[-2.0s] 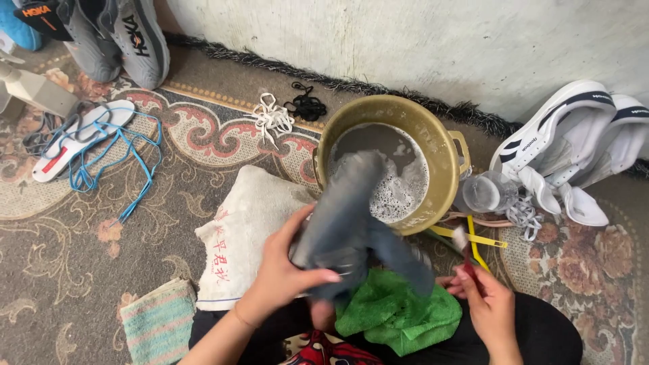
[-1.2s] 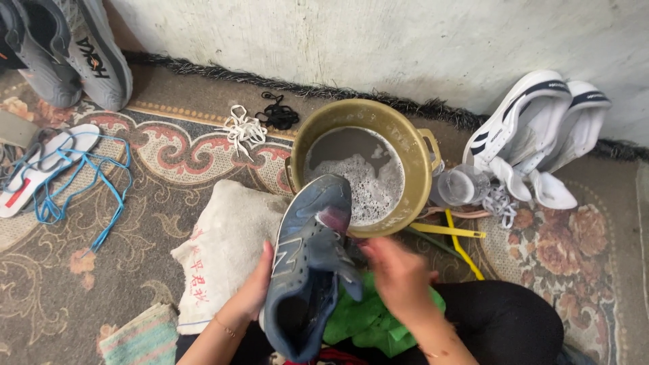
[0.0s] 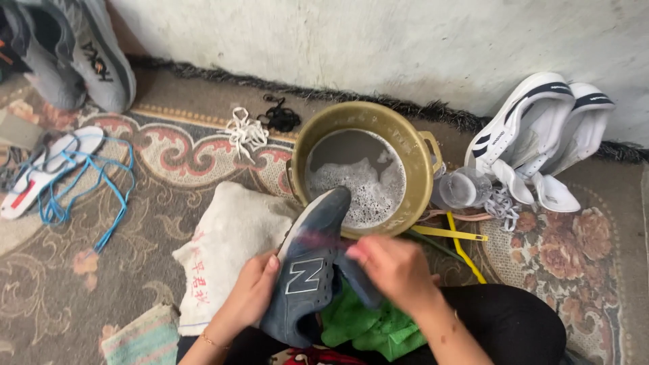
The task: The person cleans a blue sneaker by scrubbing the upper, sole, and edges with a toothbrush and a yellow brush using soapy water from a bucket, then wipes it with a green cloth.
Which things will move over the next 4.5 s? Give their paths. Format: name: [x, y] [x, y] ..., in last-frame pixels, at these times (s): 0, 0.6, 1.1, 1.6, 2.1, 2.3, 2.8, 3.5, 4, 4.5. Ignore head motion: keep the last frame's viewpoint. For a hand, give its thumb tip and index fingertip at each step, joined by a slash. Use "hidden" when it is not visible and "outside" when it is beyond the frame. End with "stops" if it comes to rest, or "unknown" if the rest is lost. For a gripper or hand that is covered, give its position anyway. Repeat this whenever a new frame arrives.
blue sneaker: [309, 266] [310, 266] [306, 248] [307, 252] [296, 248] [305, 248] [291, 234] [292, 227] [284, 220] [294, 229]
red toothbrush: [335, 243] [342, 238] [319, 266] [317, 216] [279, 280] [312, 204] [355, 198] [372, 258] [337, 297] [271, 316]
left hand: [278, 256]/[293, 272] [280, 248]/[278, 279] [276, 236]/[287, 229] [277, 237]/[290, 227] [271, 235]/[289, 235] [271, 234]/[293, 237] [255, 231]/[289, 237] [251, 233]/[284, 221] [245, 232]/[275, 216] [273, 257]/[278, 209]
right hand: [350, 251]/[358, 250] [354, 241]/[354, 243] [324, 269]/[351, 268] [317, 213]/[336, 194] [277, 271]/[288, 249] [308, 203]/[337, 184] [363, 223]/[362, 215] [345, 276]/[348, 264] [316, 300]/[327, 294] [276, 335]/[288, 276]

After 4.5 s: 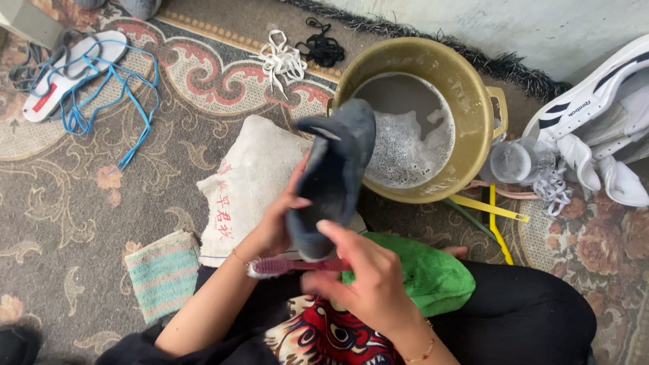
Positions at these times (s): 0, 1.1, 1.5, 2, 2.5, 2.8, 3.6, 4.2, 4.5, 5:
blue sneaker: [333, 177] [336, 208] [342, 211] [362, 233] [356, 222] [357, 222] [361, 224] [351, 197] [351, 199] [345, 224]
red toothbrush: [302, 266] [424, 176] [387, 215] [429, 188] [433, 174] [444, 173] [409, 204] [436, 228] [378, 223] [455, 190]
left hand: [305, 204]/[312, 153] [293, 231]/[325, 197] [299, 242]/[328, 166] [312, 264]/[345, 188] [325, 269]/[340, 187] [327, 270]/[341, 193] [318, 263]/[336, 180] [326, 233]/[326, 158] [328, 234]/[323, 162] [318, 235]/[329, 180]
right hand: [305, 285]/[324, 227] [446, 187]/[438, 208] [405, 219]/[410, 236] [449, 194]/[449, 231] [456, 178]/[443, 210] [456, 184]/[445, 221] [434, 208]/[429, 231] [411, 251]/[425, 221] [378, 231]/[392, 225] [432, 207]/[430, 197]

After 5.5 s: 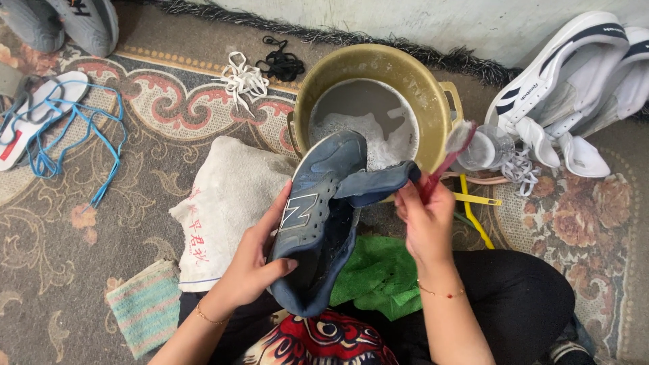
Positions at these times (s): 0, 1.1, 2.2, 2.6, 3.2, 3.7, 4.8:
blue sneaker: [319, 218] [294, 189] [278, 171] [280, 174] [293, 171] [259, 179] [328, 194]
red toothbrush: [442, 167] [352, 222] [370, 230] [324, 263] [358, 230] [379, 227] [406, 259]
left hand: [292, 264]/[289, 182] [268, 201]/[290, 187] [252, 187]/[286, 180] [265, 211]/[264, 172] [284, 195]/[281, 181] [220, 178]/[259, 153] [305, 215]/[294, 183]
right hand: [401, 179]/[397, 183] [360, 226]/[400, 249] [392, 260]/[398, 238] [348, 287]/[333, 260] [387, 252]/[370, 234] [397, 252]/[410, 257] [361, 263]/[377, 274]

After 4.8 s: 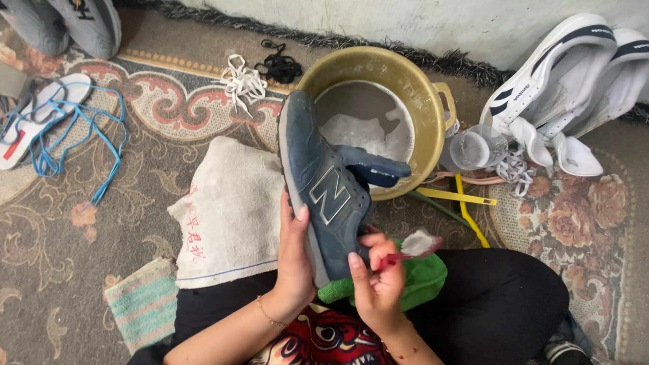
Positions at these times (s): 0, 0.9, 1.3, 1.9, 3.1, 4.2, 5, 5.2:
blue sneaker: [324, 191] [301, 219] [310, 208] [228, 194] [274, 201] [229, 181] [275, 169] [262, 169]
red toothbrush: [401, 254] [396, 211] [383, 216] [459, 240] hidden [495, 158] [470, 132] [518, 129]
left hand: [302, 211]/[292, 181] [306, 229]/[318, 217] [329, 232]/[285, 178] [276, 214]/[234, 194] [257, 227]/[245, 176] [174, 201]/[165, 146] [255, 179]/[240, 139] [235, 182]/[216, 139]
right hand: [356, 258]/[373, 269] [374, 247]/[375, 243] [392, 242]/[384, 250] [479, 246]/[475, 255] [483, 127]/[473, 140] [519, 178]/[505, 179] [485, 129]/[481, 147] [546, 133]/[548, 164]

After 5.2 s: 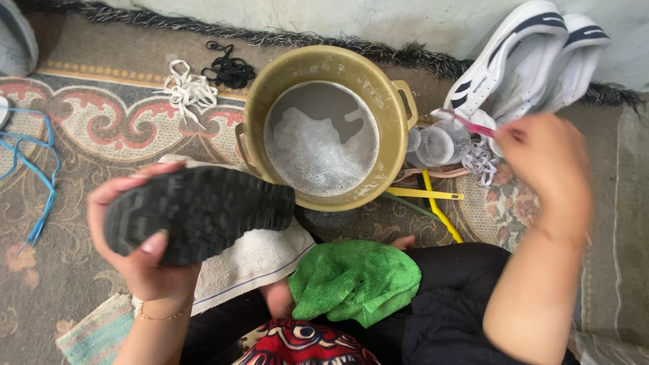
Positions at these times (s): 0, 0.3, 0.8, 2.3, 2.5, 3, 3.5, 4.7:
blue sneaker: [198, 213] [194, 217] [188, 204] [195, 206] [194, 205] [201, 209] stops
red toothbrush: [477, 128] [363, 202] [296, 214] [311, 228] [428, 213] [398, 213] stops
yellow brush: [414, 193] [414, 193] [414, 193] [414, 193] [414, 193] [414, 193] [404, 197] [405, 153]
left hand: [163, 238]/[137, 186] [113, 254]/[133, 197] [93, 223]/[119, 181] [104, 228]/[125, 185] [104, 227]/[124, 179] [115, 233]/[131, 186] [116, 237]/[133, 187] [147, 218]/[172, 176]
right hand: [503, 132]/[507, 164] [383, 220]/[372, 228] [309, 238]/[315, 236] [337, 257]/[337, 250] [443, 236]/[446, 231] [435, 199]/[429, 184] [427, 209]/[420, 201] [437, 174]/[433, 152]

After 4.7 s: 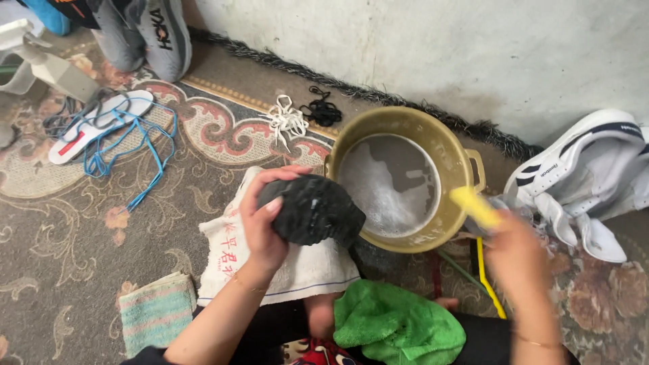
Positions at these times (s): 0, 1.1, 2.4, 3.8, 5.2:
blue sneaker: [312, 211] [327, 193] [337, 201] [329, 182] [330, 187]
yellow brush: [479, 210] [370, 175] [355, 177] [348, 193] [360, 178]
left hand: [278, 205]/[294, 179] [258, 198]/[317, 157] [283, 206]/[332, 161] [266, 162]/[327, 142] [271, 167]/[324, 146]
right hand: [499, 239]/[497, 218] [384, 170]/[382, 201] [368, 163]/[376, 198] [357, 179]/[359, 210] [372, 167]/[363, 203]

